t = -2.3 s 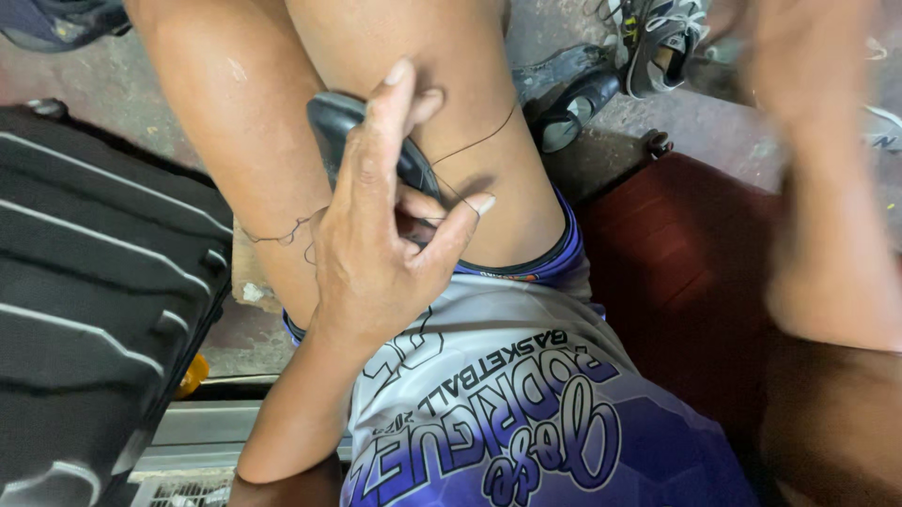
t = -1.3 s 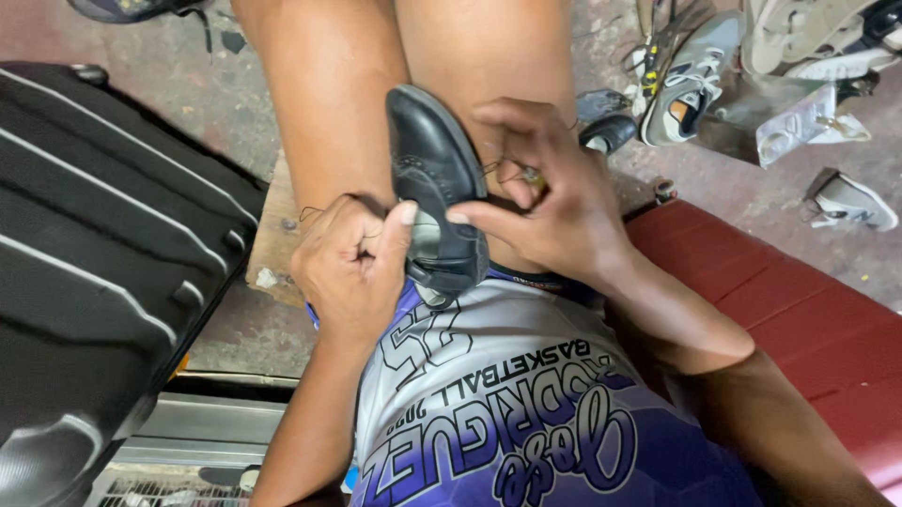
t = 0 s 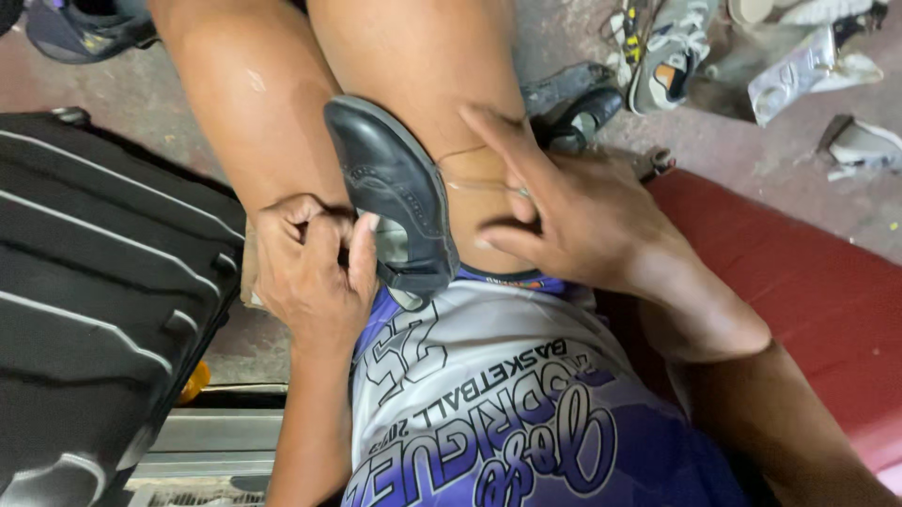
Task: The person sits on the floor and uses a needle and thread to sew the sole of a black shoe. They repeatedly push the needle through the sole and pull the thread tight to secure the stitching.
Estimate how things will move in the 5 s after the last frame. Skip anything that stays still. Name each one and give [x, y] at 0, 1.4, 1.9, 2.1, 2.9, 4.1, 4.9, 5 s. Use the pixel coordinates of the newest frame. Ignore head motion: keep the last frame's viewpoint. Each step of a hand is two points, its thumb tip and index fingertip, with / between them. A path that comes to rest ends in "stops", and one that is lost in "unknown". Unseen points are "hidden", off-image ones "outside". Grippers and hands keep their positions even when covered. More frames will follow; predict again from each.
black strap shoe: [395, 197] [399, 227] [390, 187] [405, 193] [398, 202] [398, 195] [400, 201] [392, 204]
sewing awl with wooden handle: [505, 189] hidden [524, 83] [572, 131] [458, 171] [430, 150] [430, 164] [468, 160]
black thread: [462, 151] [515, 104] [436, 152] [490, 154] [311, 228] [314, 233] [289, 245] [276, 236]
left hand: [374, 213]/[344, 230] [398, 236]/[378, 260] [437, 232]/[390, 245] [436, 235]/[415, 249] [424, 251]/[423, 243] [430, 239]/[421, 243] [409, 259]/[401, 248] [328, 263]/[341, 260]
right hand: [490, 241]/[477, 97] [352, 170]/[393, 178] [509, 94]/[497, 121] [591, 78]/[546, 114] [487, 175]/[453, 153] [496, 161]/[435, 139] [427, 168]/[445, 159] [450, 170]/[443, 157]

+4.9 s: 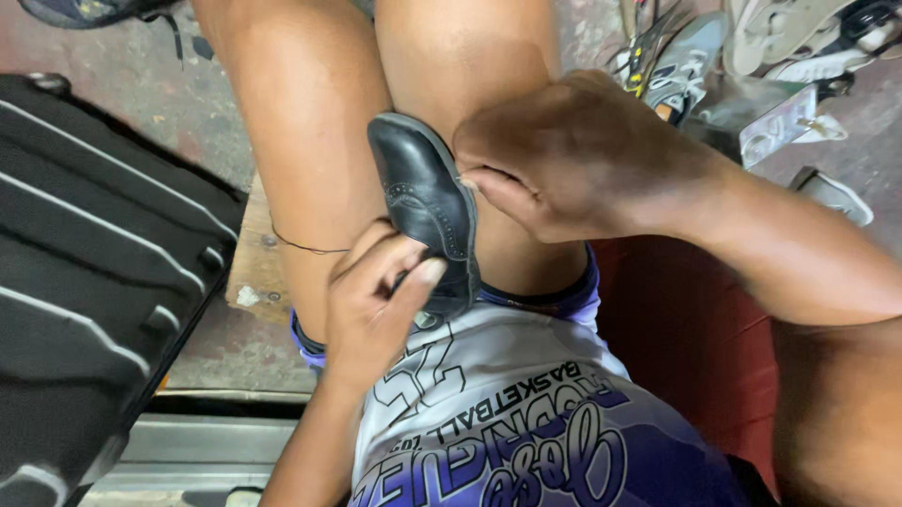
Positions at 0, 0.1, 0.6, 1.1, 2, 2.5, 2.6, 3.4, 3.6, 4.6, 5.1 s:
black strap shoe: [427, 211] [431, 214] [461, 217] [481, 227] [487, 226] [495, 226] [493, 226] [477, 228] [496, 231] [466, 223] [463, 224]
sewing awl with wooden handle: [472, 176] [513, 175] [556, 186] [562, 209] [566, 220] [573, 223] [583, 228] [576, 234] [584, 221] [541, 219] [518, 213]
black thread: [310, 248] [298, 238] [284, 235] [317, 241] [321, 234] [327, 237] [326, 237] [324, 232] [313, 226] [361, 244] [361, 242]
left hand: [433, 270]/[424, 258] [350, 269]/[361, 267] [397, 248]/[374, 211] [382, 279]/[390, 272] [502, 249]/[436, 186] [493, 240]/[440, 184] [489, 239]/[438, 181] [478, 229]/[443, 170] [432, 240]/[405, 198] [463, 240]/[473, 234] [460, 242]/[469, 238]
right hand: [469, 180]/[487, 173] [493, 184]/[488, 170] [542, 199]/[522, 179] [544, 220]/[538, 198] [526, 184]/[525, 167] [523, 178]/[528, 170] [526, 177]/[531, 169] [543, 251]/[552, 211] [552, 234]/[557, 212] [551, 223]/[548, 216] [559, 229]/[574, 224]

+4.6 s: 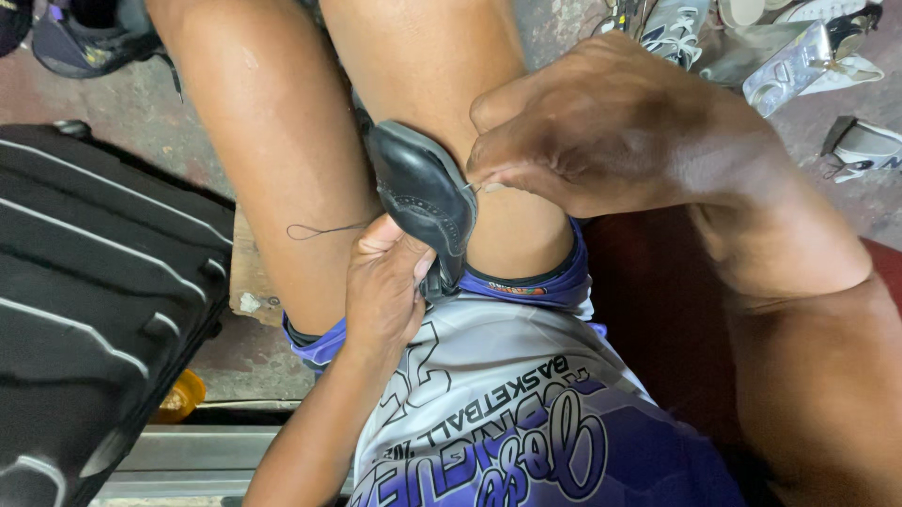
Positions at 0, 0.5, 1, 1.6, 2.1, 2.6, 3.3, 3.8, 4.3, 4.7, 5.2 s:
black strap shoe: [426, 201] [423, 202] [411, 196] [413, 188] [392, 194] [392, 159] [385, 137] [417, 170] [407, 174] [392, 160] [411, 187]
sewing awl with wooden handle: [482, 184] [466, 182] [453, 181] [491, 148] [544, 133] [496, 179] [464, 190] [492, 178] [520, 166] [479, 199] [498, 187]
black thread: [327, 230] [328, 228] [317, 224] [315, 219] [476, 146] [471, 153] [441, 204] [483, 145] [463, 178] [454, 210] [487, 175]
left hand: [430, 220]/[441, 215] [427, 222]/[438, 219] [419, 215]/[428, 205] [403, 213]/[417, 207] [356, 239]/[338, 221] [435, 162]/[423, 154] [492, 196]/[425, 78] [487, 211]/[400, 86] [454, 204]/[356, 100] [488, 212]/[421, 114] [491, 226]/[398, 108]
right hand: [491, 187]/[491, 182] [502, 194]/[516, 186] [521, 163]/[503, 172] [471, 184]/[550, 141] [534, 149]/[614, 126] [482, 205]/[519, 151] [462, 181]/[470, 167] [684, 97]/[699, 99] [482, 182]/[492, 163] [478, 200]/[483, 179] [720, 95]/[716, 69]

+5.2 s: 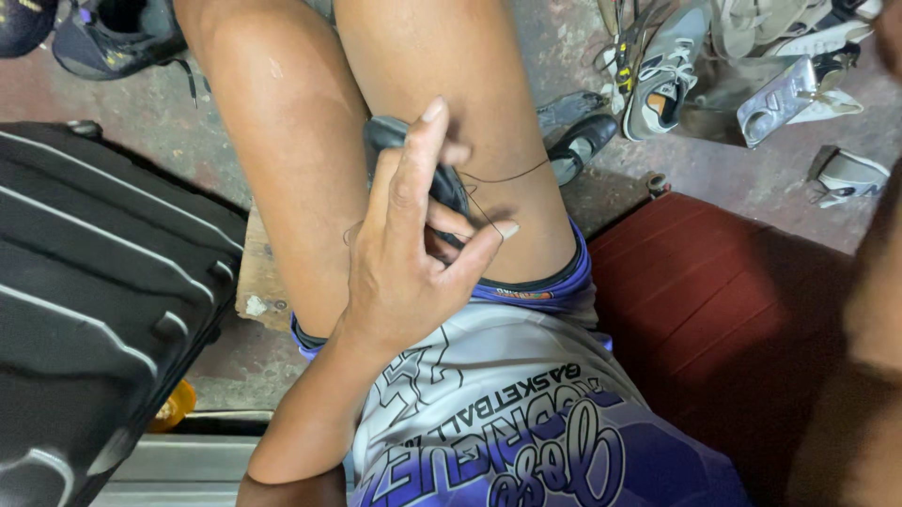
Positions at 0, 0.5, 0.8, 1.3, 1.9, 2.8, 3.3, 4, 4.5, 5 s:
black strap shoe: [430, 183] [418, 194] [408, 201] [408, 203] [408, 203] [403, 199] [406, 212] [411, 195] [399, 198] [405, 189]
sewing awl with wooden handle: [510, 188] [530, 176] [548, 114] [563, 105] [553, 97] [465, 148] [480, 150] [468, 139] [491, 166] [445, 138]
black thread: [496, 179] [478, 162] [477, 152] [486, 149] [345, 237] [348, 245] [335, 257] [369, 230] [467, 148] [356, 218]
left hand: [502, 225]/[424, 106] [408, 216]/[369, 135] [379, 249]/[337, 182] [350, 227]/[336, 229] [310, 242]/[313, 242] [320, 235]/[285, 293] [234, 283]/[223, 309] [354, 232]/[340, 285] [354, 219]/[330, 278] [339, 219]/[334, 274]
right hand: [713, 112]/[710, 88] [528, 166]/[517, 132] [546, 147]/[538, 94] [558, 141]/[555, 88] [550, 137]/[546, 89] [415, 212]/[430, 98] [418, 193]/[430, 109] [414, 194]/[429, 109] [472, 230]/[464, 84] [418, 205]/[416, 96]

